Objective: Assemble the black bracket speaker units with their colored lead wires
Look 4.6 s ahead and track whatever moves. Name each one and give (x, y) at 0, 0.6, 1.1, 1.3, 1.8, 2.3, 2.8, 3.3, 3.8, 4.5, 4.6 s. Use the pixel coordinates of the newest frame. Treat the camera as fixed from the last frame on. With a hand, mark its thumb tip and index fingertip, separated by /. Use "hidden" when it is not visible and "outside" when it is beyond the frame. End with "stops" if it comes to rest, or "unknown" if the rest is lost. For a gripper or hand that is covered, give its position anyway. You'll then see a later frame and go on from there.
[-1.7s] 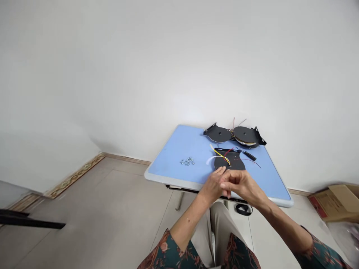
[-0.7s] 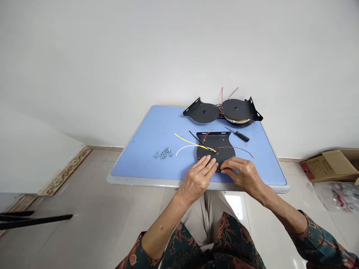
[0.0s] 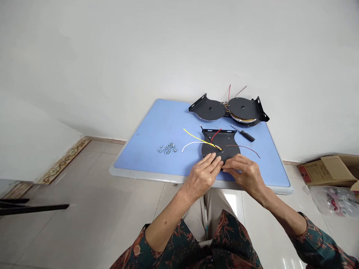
black-handled screwdriver: (245, 134) (245, 134) (245, 134) (245, 134) (245, 134) (245, 134) (245, 134) (244, 133) (286, 175) (244, 160) (243, 160)
right hand: (225, 166)/(222, 170) (226, 166)/(221, 169) (226, 166)/(221, 169) (226, 166)/(222, 168) (225, 166)/(223, 170) (228, 167)/(224, 167) (225, 167)/(223, 169) (249, 139)/(249, 135) (286, 171)/(280, 172) (243, 160)/(245, 157) (242, 160)/(244, 157)

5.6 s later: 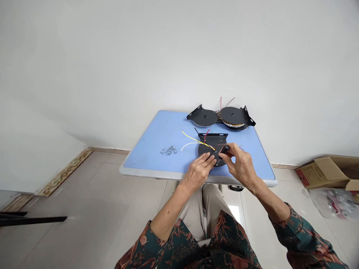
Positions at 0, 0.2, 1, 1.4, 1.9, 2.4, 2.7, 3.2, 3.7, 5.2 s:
left hand: (210, 166)/(218, 161) (213, 165)/(219, 161) (219, 163)/(219, 164) (219, 163)/(219, 166) (221, 165)/(220, 165) (220, 164)/(220, 162) (218, 163)/(219, 165) stops

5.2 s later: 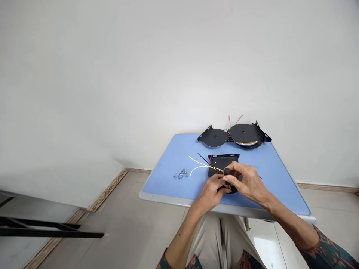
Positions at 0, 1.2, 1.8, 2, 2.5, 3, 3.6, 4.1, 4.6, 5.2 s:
black-handled screwdriver: (227, 173) (249, 153) (245, 160) (243, 159) (244, 160) (242, 160) stops
left hand: (228, 188)/(231, 189) (212, 189)/(205, 175) (217, 190)/(207, 171) (217, 189)/(208, 171) (215, 186)/(211, 173) (216, 187)/(210, 170) (216, 186)/(212, 174) (217, 187)/(212, 175) (218, 188)/(211, 173) (217, 188)/(214, 173)
right hand: (224, 175)/(226, 176) (239, 153)/(242, 152) (233, 164)/(240, 167) (232, 163)/(239, 167) (233, 164)/(240, 166) (231, 163)/(237, 165) (231, 164)/(235, 164) (232, 167)/(233, 162) stops

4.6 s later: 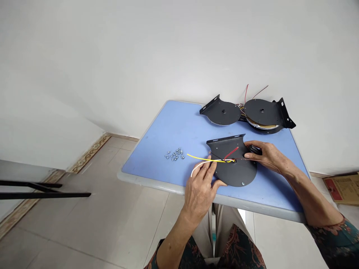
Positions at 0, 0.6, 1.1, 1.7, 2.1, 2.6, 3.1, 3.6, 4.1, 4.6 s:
black-handled screwdriver: (254, 149) (254, 149) (253, 147) (256, 140) (252, 135) (252, 136) stops
left hand: (223, 178)/(218, 160) (222, 177)/(221, 159) (221, 176)/(215, 154) (222, 176)/(218, 158) (220, 173)/(219, 158) (217, 172)/(219, 157) stops
right hand: (243, 153)/(242, 147) (243, 153)/(240, 145) (242, 154)/(240, 145) (243, 143)/(243, 136) (240, 141)/(242, 138) stops

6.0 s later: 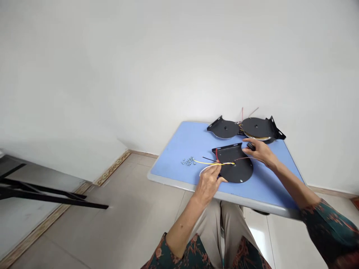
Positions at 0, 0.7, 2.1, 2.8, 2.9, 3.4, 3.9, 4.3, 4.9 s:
black-handled screwdriver: (251, 146) (198, 154) (229, 170) stops
right hand: (245, 148)/(243, 142) (195, 159)/(196, 160) (225, 170)/(220, 169) (226, 172)/(219, 173) (226, 172)/(219, 173) stops

